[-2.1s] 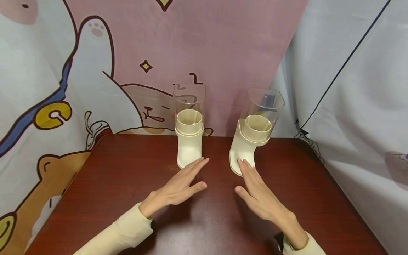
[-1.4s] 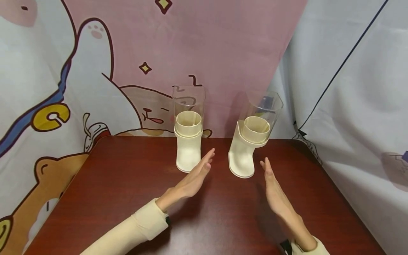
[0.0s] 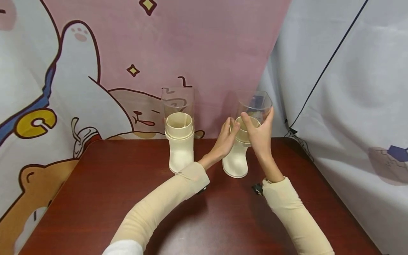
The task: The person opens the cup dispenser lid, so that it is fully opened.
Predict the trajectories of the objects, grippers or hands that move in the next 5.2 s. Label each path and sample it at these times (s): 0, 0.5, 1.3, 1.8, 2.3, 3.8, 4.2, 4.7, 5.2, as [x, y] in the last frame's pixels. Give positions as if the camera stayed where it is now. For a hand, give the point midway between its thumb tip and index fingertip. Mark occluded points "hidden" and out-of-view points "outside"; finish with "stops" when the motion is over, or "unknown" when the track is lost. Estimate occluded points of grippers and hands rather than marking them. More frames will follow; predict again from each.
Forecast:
cream cup dispenser base: [240, 145] [239, 145] [237, 151] [237, 157] [238, 156] [210, 187] [207, 192] stops
clear plastic dispenser lid: [252, 115] [252, 115] [249, 120] [249, 125] [250, 126] [219, 155] [214, 158] [213, 157] [211, 157]
left hand: [238, 119] [239, 121] [240, 130] [241, 136] [240, 139] [209, 177] [206, 183] [203, 180] [202, 181]
right hand: [262, 108] [258, 109] [257, 119] [257, 124] [265, 116] [234, 145] [229, 150] [225, 151] [222, 150]

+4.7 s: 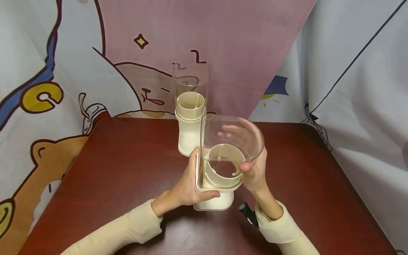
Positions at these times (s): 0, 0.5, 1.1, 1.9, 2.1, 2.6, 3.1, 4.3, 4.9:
clear plastic dispenser lid: [230, 147] [228, 146] [228, 149] [232, 152] [230, 152] [226, 150] [233, 153] [236, 146] [297, 124]
right hand: [245, 140] [243, 140] [246, 141] [256, 143] [255, 141] [247, 135] [255, 143] [258, 132] [330, 109]

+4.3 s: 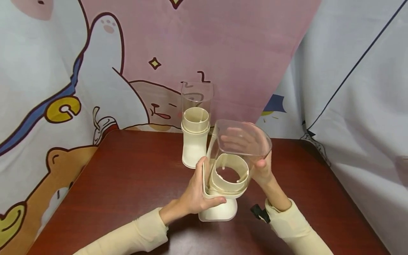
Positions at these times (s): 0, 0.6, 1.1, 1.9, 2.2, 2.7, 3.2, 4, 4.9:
clear plastic dispenser lid: [239, 147] [285, 132] [296, 140] [297, 151] [294, 149] [293, 146] [297, 147] stops
right hand: [257, 140] [319, 122] [318, 128] [307, 140] [305, 140] [305, 142] [314, 138] [255, 164] [246, 177]

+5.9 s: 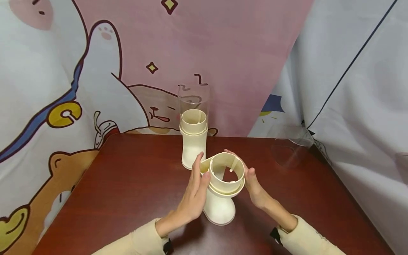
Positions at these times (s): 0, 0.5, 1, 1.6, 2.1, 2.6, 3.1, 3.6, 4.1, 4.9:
cream cup dispenser base: [222, 190] [223, 190] [228, 189] [246, 170] [256, 148] [257, 142] stops
left hand: [210, 162] [210, 154] [223, 160] [244, 144] [257, 126] [260, 119] [256, 119] [239, 122] [224, 137] [189, 151]
right hand: [246, 162] [248, 166] [254, 163] [266, 148] [278, 128] [279, 121] [281, 120] [292, 133] [293, 146] [273, 149]

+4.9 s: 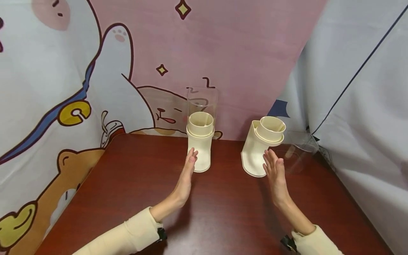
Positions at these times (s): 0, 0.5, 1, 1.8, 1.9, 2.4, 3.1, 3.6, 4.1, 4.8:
left hand: [197, 153] [181, 150] [174, 144] [190, 129] [192, 131] [188, 134] [185, 125] [190, 137] [187, 120] [197, 124]
right hand: [280, 153] [260, 147] [244, 141] [221, 131] [221, 130] [227, 129] [222, 136] [220, 132] [215, 125] [205, 132]

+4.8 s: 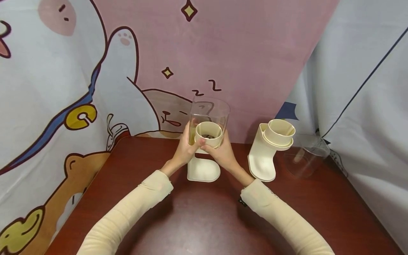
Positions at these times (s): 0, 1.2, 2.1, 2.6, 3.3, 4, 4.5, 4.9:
cream cup dispenser base: [205, 149] [208, 192] [207, 202] stops
clear plastic dispenser lid: [209, 121] [214, 159] [212, 170] [213, 168] [213, 169] [213, 169] [213, 171] [211, 168]
left hand: [203, 128] [204, 169] [200, 190] [200, 190] stops
right hand: [211, 135] [217, 178] [230, 167] [225, 167] [226, 168] [225, 167] [226, 168] [225, 165]

